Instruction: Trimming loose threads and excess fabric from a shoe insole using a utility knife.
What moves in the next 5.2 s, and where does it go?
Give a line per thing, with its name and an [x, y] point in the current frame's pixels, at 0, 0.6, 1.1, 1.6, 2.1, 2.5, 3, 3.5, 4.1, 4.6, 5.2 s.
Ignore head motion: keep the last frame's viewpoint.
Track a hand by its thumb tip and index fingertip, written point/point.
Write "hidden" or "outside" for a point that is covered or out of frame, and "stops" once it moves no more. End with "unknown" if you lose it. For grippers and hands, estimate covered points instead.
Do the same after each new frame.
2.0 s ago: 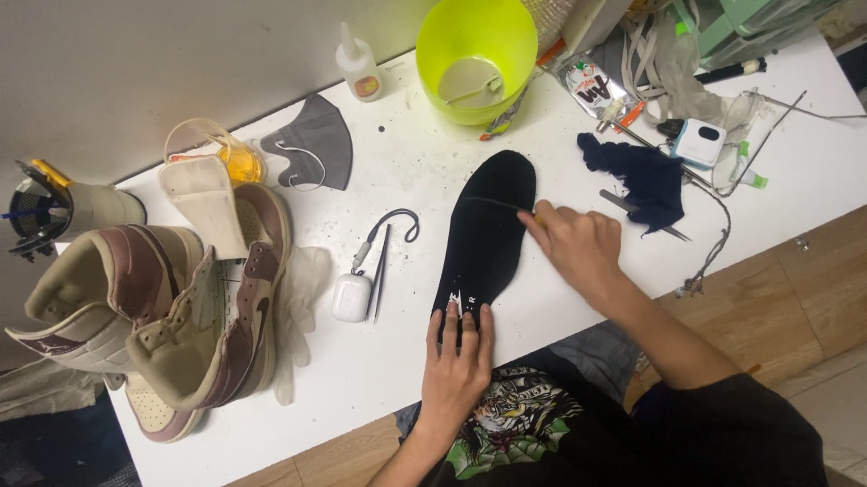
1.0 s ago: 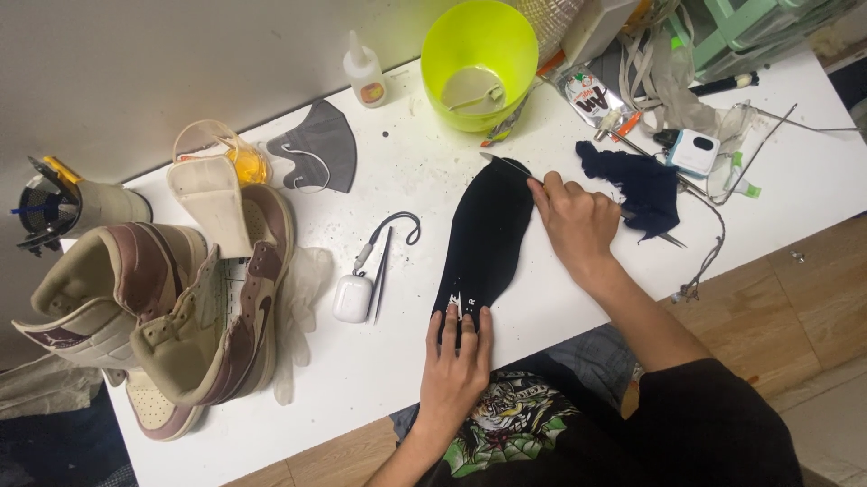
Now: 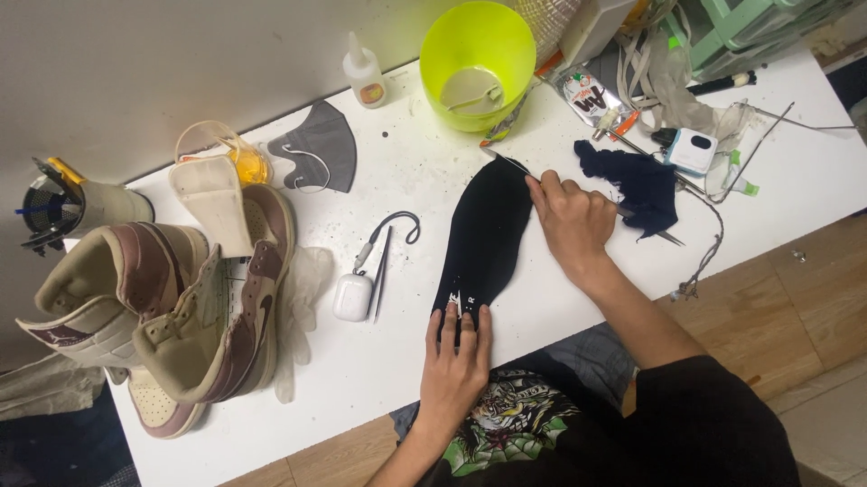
yellow-handled knife: [535, 179] [537, 174] [537, 208] [543, 216] stops
left hand: [471, 337]/[485, 312] [471, 338]/[484, 317] [469, 341]/[483, 315] [501, 376]/[486, 325] [497, 417]/[477, 442] [489, 406]/[475, 422] [470, 384]/[465, 396] [478, 378]/[468, 391] [491, 381]/[482, 373] [517, 416]/[512, 424] [473, 326]/[475, 314]
right hand: [528, 179]/[555, 198] [535, 180]/[555, 198] [524, 211]/[557, 222] [541, 228]/[557, 213] [516, 386]/[539, 394] [509, 405]/[531, 408] [508, 380]/[527, 391] [506, 372]/[525, 384] [504, 362]/[513, 370] [516, 419]/[531, 421] [547, 239]/[551, 222]

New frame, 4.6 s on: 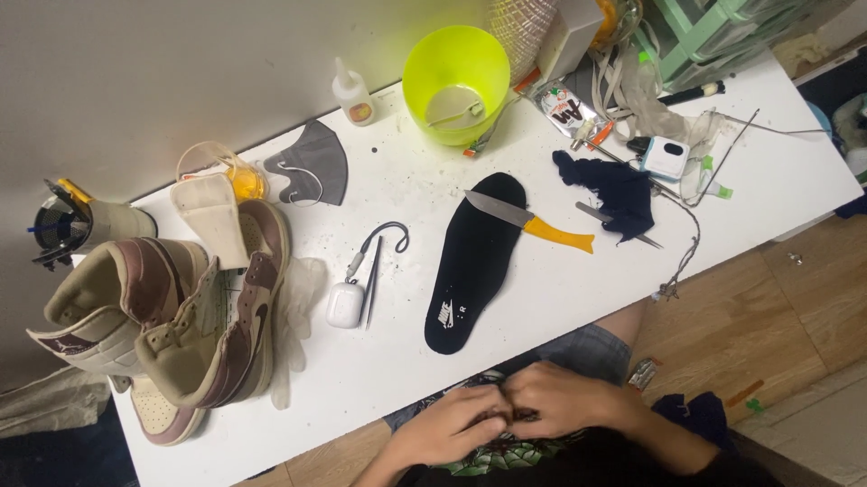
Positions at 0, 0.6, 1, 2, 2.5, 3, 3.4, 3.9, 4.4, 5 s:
yellow-handled knife: [530, 222] [529, 218] [528, 223] [528, 221] [494, 267] [489, 277] [489, 283] [502, 223] [514, 200] [516, 198]
left hand: [501, 412]/[498, 422] [460, 327]/[462, 315] [467, 331]/[469, 321] [480, 340]/[479, 314] [500, 366]/[479, 312] [496, 367]/[477, 310] stops
right hand: [504, 417]/[519, 420] [528, 242]/[531, 224] [539, 255]/[534, 237] [537, 238]/[532, 227] [490, 266]/[504, 268] [479, 280]/[505, 286] [479, 283]/[497, 291] [491, 225]/[512, 237] [502, 199]/[524, 215] [506, 202]/[525, 211]

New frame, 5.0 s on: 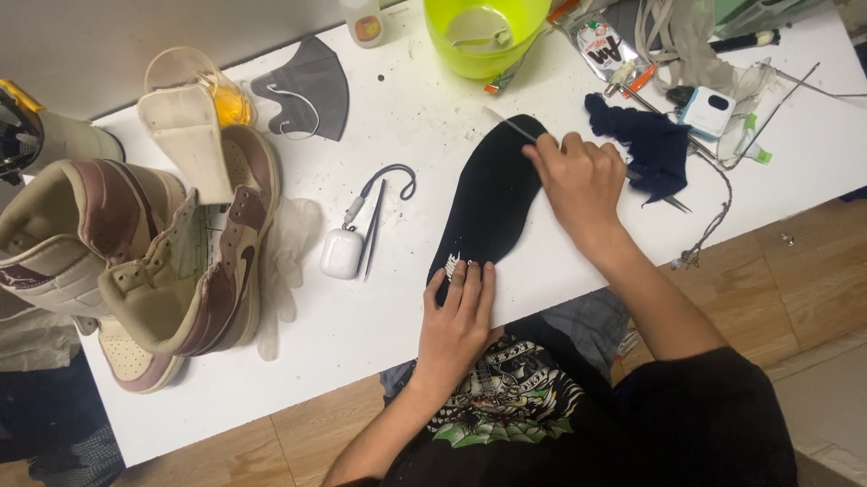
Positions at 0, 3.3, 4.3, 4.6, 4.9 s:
yellow-handled knife: [542, 143] [541, 165] [550, 157] [547, 163] [543, 179]
left hand: [495, 327]/[491, 270] [400, 398]/[456, 414] [496, 322]/[483, 283] [465, 304]/[478, 283] [466, 299]/[479, 283]
right hand: [530, 147]/[551, 159] [572, 430]/[529, 386] [542, 200]/[546, 176] [558, 195]/[552, 164] [559, 209]/[551, 175]

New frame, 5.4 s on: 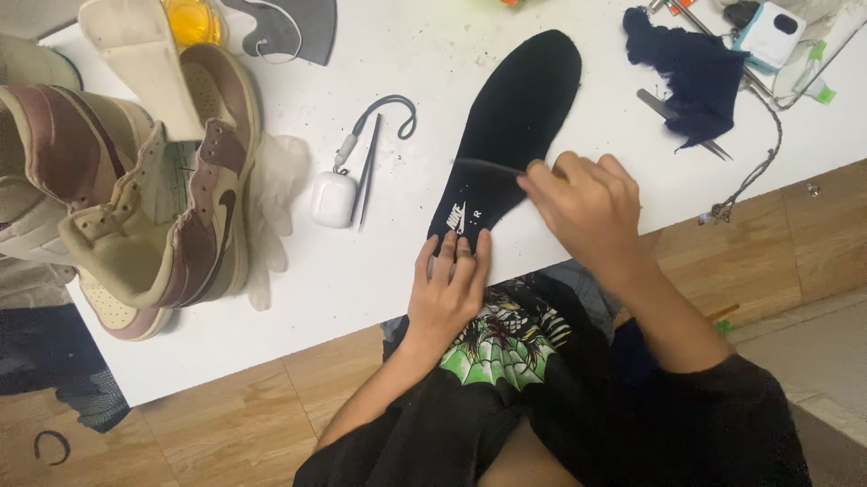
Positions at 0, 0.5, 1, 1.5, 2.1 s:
yellow-handled knife: [531, 176] [535, 149] [559, 97] [534, 211] [571, 91]
right hand: [530, 180]/[533, 177] [515, 144]/[534, 152] [534, 95]/[552, 109] [520, 201]/[530, 211] [547, 81]/[569, 104]

